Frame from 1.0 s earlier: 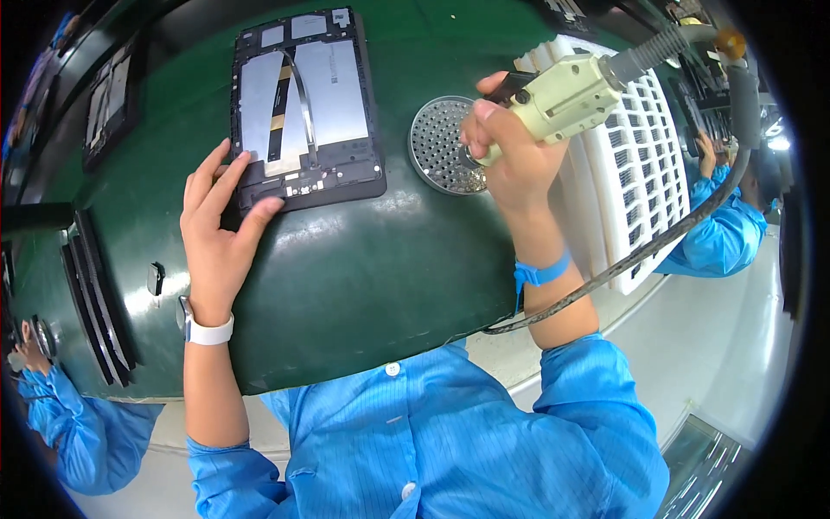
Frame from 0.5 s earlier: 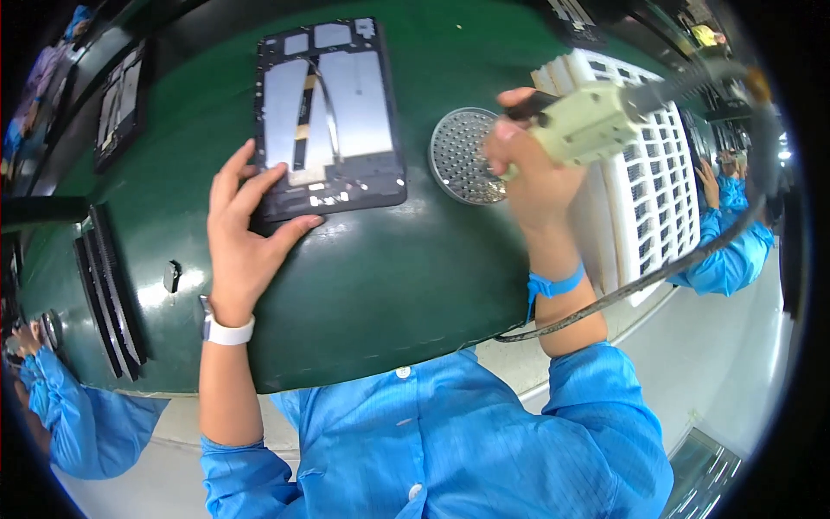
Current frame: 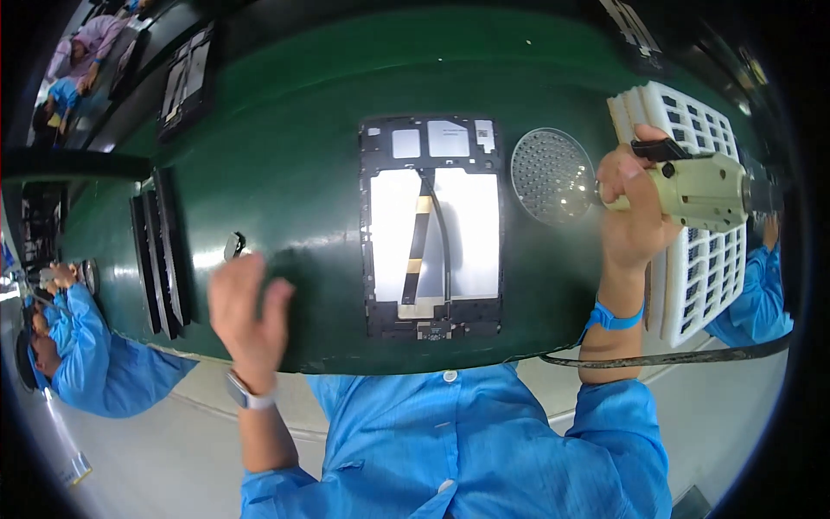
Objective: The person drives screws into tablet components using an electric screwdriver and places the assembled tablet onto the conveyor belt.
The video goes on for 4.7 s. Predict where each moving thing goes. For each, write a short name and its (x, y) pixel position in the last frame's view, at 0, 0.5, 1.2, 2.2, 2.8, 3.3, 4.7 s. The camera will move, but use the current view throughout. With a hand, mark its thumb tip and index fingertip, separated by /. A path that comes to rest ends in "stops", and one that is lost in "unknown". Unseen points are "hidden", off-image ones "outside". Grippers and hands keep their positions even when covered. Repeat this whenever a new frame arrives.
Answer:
open tablet with black frame: (432, 227) (432, 227) (426, 227) (423, 291) (435, 297) (433, 301) (421, 305)
pale green electric screwdriver: (694, 191) (691, 196) (671, 165) (674, 160) (597, 135) (601, 147) (662, 136)
small black speaker module: (235, 245) (232, 236) (469, 115) hidden hidden hidden (438, 196)
left hand: (279, 282)/(260, 259) (230, 248)/(222, 238) (478, 117)/(472, 99) (462, 185)/(461, 176) (467, 190)/(465, 185) (461, 194)/(463, 193) (450, 196)/(452, 191)
right hand: (624, 160)/(637, 124) (616, 167)/(645, 138) (604, 146)/(624, 115) (587, 142)/(598, 109) (498, 144)/(497, 119) (499, 153)/(499, 121) (598, 121)/(603, 103)

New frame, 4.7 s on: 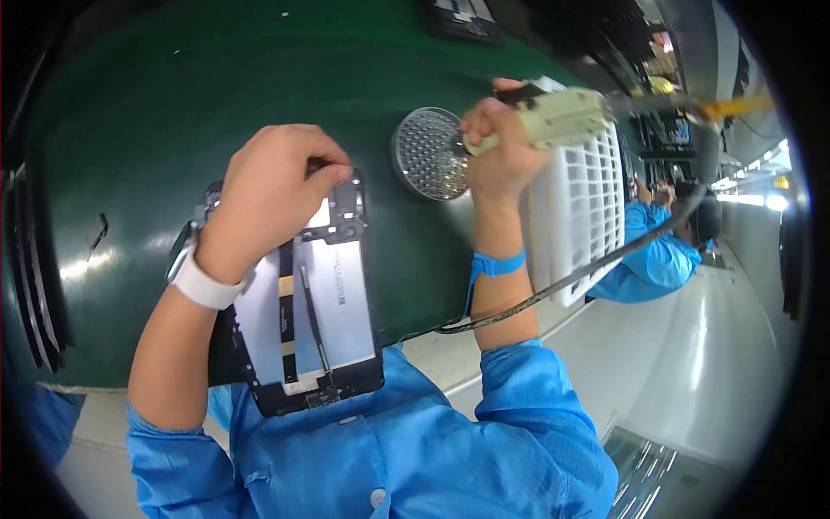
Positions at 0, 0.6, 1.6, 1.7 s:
pale green electric screwdriver: (558, 119) (500, 168) (479, 165) (481, 165)
small black speaker module: (324, 167) (354, 187) (346, 188) (346, 188)
right hand: (495, 102)/(501, 88) (377, 172)/(382, 121) (362, 176)/(363, 129) (366, 176)/(365, 129)

